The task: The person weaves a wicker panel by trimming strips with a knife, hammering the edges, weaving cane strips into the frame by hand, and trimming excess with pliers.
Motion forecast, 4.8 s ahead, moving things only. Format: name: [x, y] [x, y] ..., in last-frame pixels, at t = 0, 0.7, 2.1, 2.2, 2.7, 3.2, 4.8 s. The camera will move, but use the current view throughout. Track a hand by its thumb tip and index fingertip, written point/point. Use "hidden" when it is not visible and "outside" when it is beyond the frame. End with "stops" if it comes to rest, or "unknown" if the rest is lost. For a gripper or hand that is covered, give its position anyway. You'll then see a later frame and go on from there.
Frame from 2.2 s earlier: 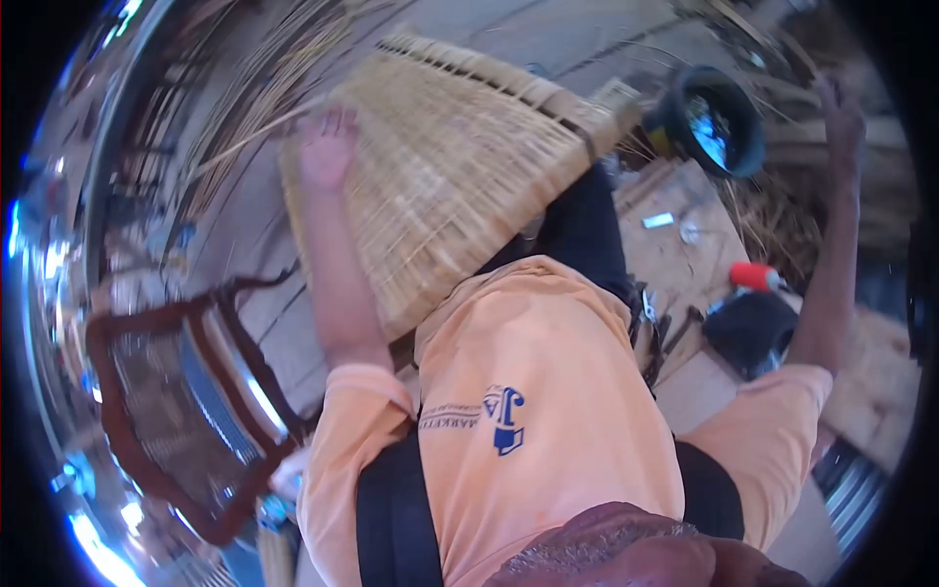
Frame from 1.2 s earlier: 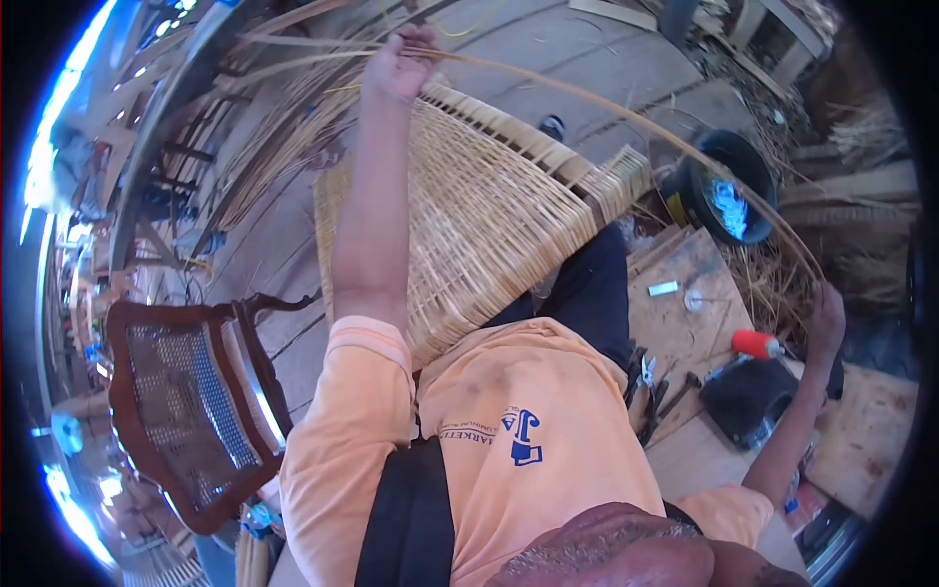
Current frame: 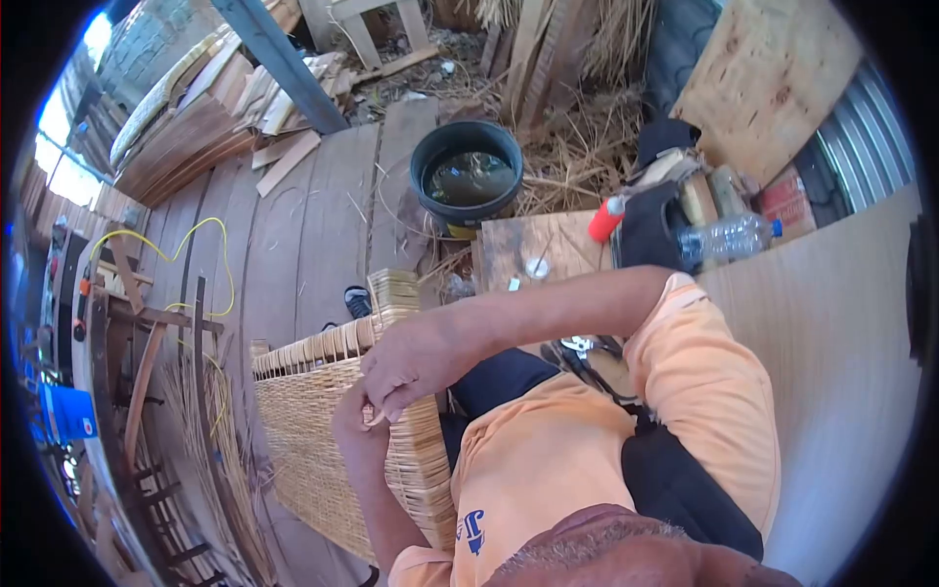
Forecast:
woven wicker panel: [340, 440] [366, 421] [357, 426] [358, 424] [351, 420] [347, 437] [347, 437]
long thin cane strip: [373, 417] [706, 135] hidden hidden hidden hidden hidden
thin pale cane strip: hidden hidden [410, 266] [410, 266] [370, 238] [413, 232] hidden
left hand: [393, 402]/[378, 382] [380, 352]/[351, 327] [352, 401]/[345, 398] [352, 401]/[345, 398] [343, 378]/[338, 374] [357, 322]/[376, 316] unknown
right hand: [396, 407]/[385, 403] [736, 137]/[738, 144] [431, 257]/[436, 253] [426, 265]/[427, 258] [374, 245]/[370, 246] [355, 285]/[358, 282] unknown

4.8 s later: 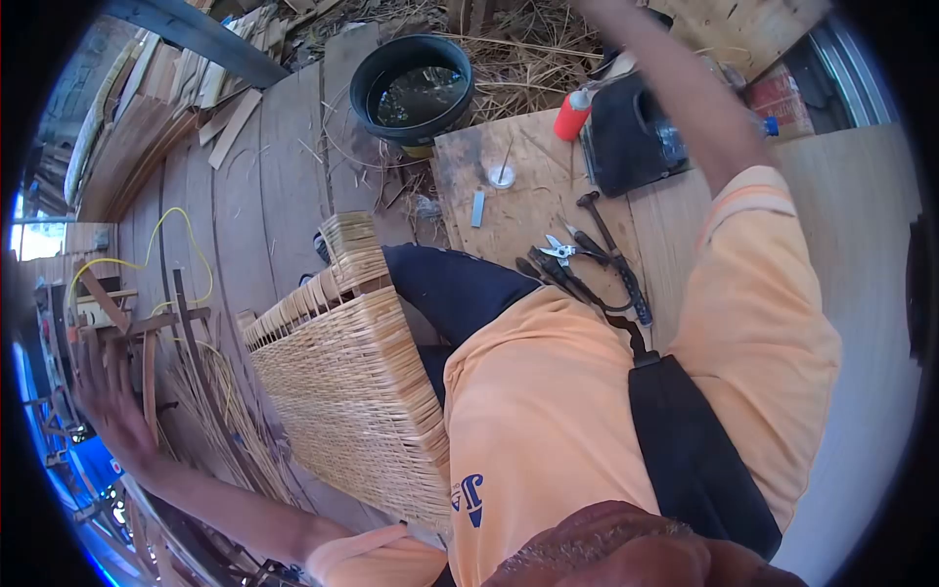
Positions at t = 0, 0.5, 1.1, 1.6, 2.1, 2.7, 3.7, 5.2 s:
woven wicker panel: [349, 389] [360, 389] [350, 383] [358, 389] [365, 401] [351, 408] [353, 398] [353, 398]
thin pale cane strip: hidden [728, 62] [748, 80] hidden hidden hidden hidden hidden
long flexible cane strip: hidden hidden hidden hidden hidden [252, 135] [356, 332] [395, 373]

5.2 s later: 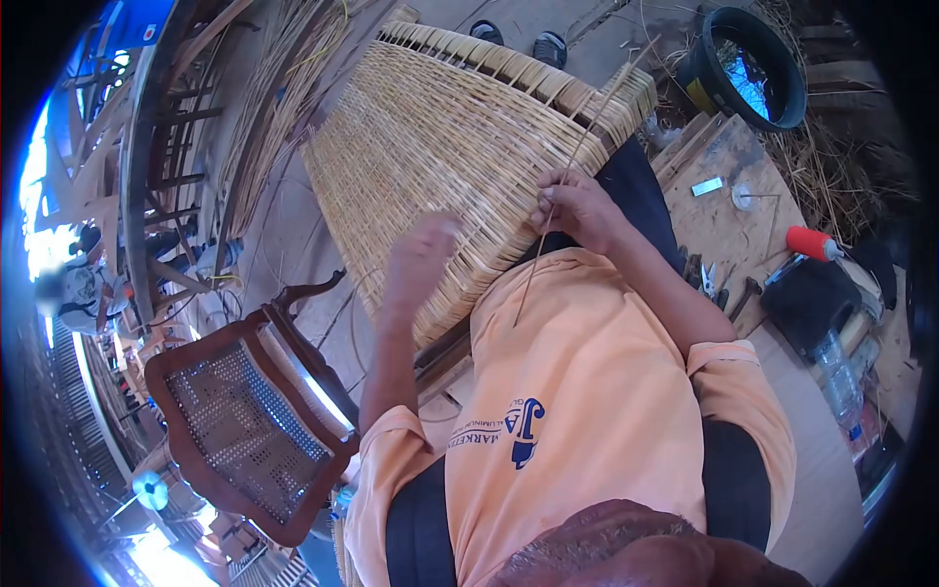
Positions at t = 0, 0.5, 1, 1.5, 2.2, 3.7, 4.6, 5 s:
long flexible cane strip: [555, 198] [567, 139] [591, 114] [581, 98] [427, 128] [478, 233] [426, 229] [457, 227]
dark-handled knife: hidden hidden hidden hidden hidden [694, 271] [613, 246] [602, 268]
left hand: [447, 226]/[452, 223] [303, 277]/[305, 275] [240, 316]/[237, 318] [219, 303]/[218, 308] [480, 146]/[481, 133] [564, 196]/[571, 183] [536, 222]/[540, 218] [553, 260]/[553, 252]
right hand: [546, 186]/[540, 183] [699, 90]/[696, 84] [727, 85]/[723, 84] [738, 98]/[733, 95] [580, 115]/[575, 109] [688, 274]/[700, 267] [593, 217]/[581, 189] [575, 252]/[572, 233]

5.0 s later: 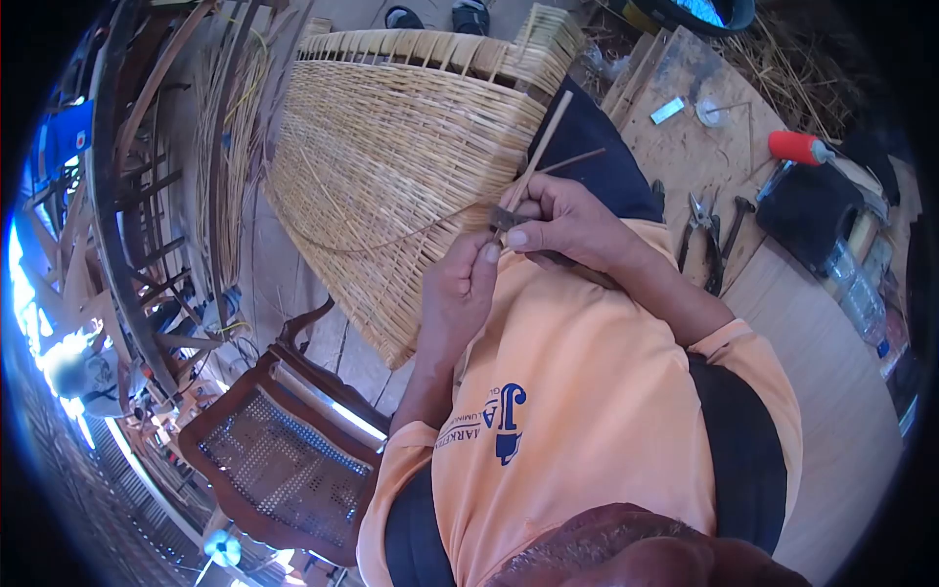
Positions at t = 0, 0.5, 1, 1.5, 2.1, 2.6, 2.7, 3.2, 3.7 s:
woven wicker panel: [399, 161] [399, 161] [399, 161] [399, 161] [399, 161] [399, 161] [399, 161] [395, 174] [414, 176]
long flexible cane strip: [381, 245] [373, 247] [388, 241] [385, 249] [393, 248] [356, 253] [333, 270] [313, 361] [255, 347]
dark-handled knife: [546, 244] [535, 248] [539, 235] [572, 171] [562, 226] [691, 181] [691, 195] hidden hidden
left hand: [493, 246]/[495, 236] [490, 266]/[489, 259] [488, 291]/[487, 283] [462, 298]/[465, 292] [488, 253]/[485, 245] [349, 258]/[351, 255] [337, 283]/[331, 279] [354, 311]/[364, 305] [256, 343]/[259, 336]
right hand: [508, 236]/[504, 213] [504, 245]/[502, 224] [514, 220]/[516, 202] [577, 171]/[568, 151] [526, 193]/[521, 183] [670, 150]/[673, 148] [680, 178]/[689, 168] outside outside

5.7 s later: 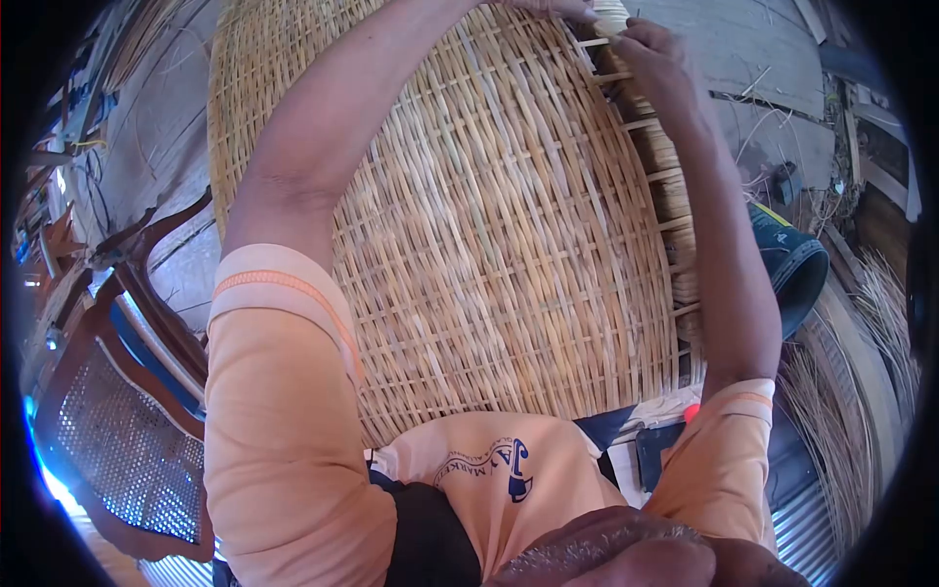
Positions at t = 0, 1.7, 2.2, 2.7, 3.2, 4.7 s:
woven wicker panel: [469, 220] [469, 225] [472, 229] [470, 226] [468, 234] [461, 243]
left hand: [594, 18]/[584, 20] [626, 55]/[633, 54] [625, 132]/[607, 121] [585, 78]/[584, 74] [614, 98]/[609, 96] [653, 202]/[636, 192]
right hand: [616, 36]/[617, 41] [672, 172]/[671, 159] [670, 169]/[664, 178] [645, 164]/[648, 187] [649, 134]/[648, 160] [677, 249]/[665, 249]

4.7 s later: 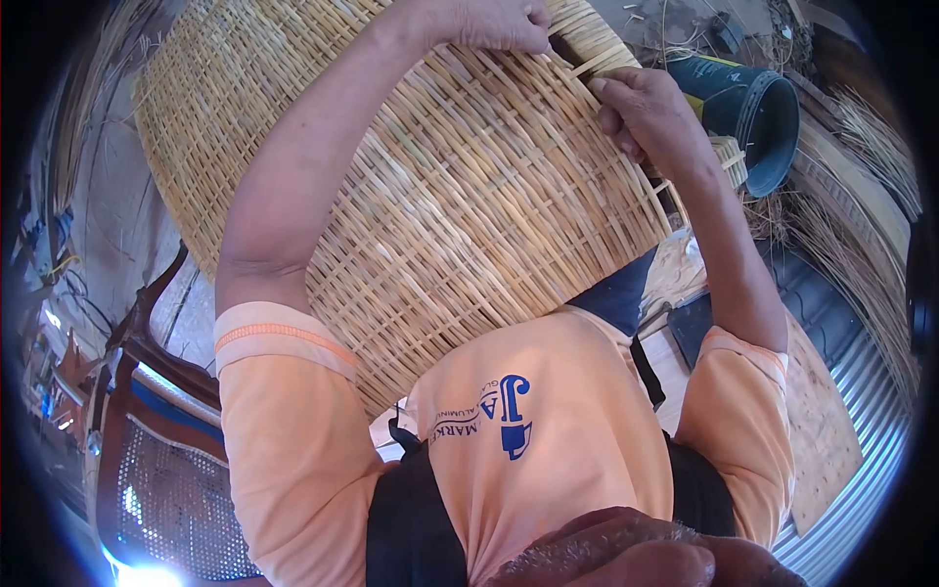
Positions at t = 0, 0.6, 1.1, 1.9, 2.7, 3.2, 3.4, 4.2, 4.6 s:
woven wicker panel: [418, 183] [418, 181] [414, 204] [421, 197] [425, 173] [469, 154] [499, 162] [498, 178] [498, 178]
dark-handled knife: [616, 125] [596, 129] hidden hidden hidden hidden hidden [703, 273] [699, 280]
left hand: [543, 46]/[526, 46] [538, 51]/[520, 49] [527, 50]/[519, 44] [541, 54]/[529, 48] [570, 74]/[580, 52] [583, 81]/[586, 60] [596, 86]/[587, 66] [694, 288]/[709, 257] [692, 272]/[707, 247]
right hand: [594, 81]/[588, 91] [591, 90]/[571, 86] [584, 90]/[581, 94] [593, 82]/[598, 82] [597, 90]/[595, 86] [620, 93]/[611, 79] [787, 237]/[787, 217] [705, 275]/[708, 270] [707, 280]/[703, 273]

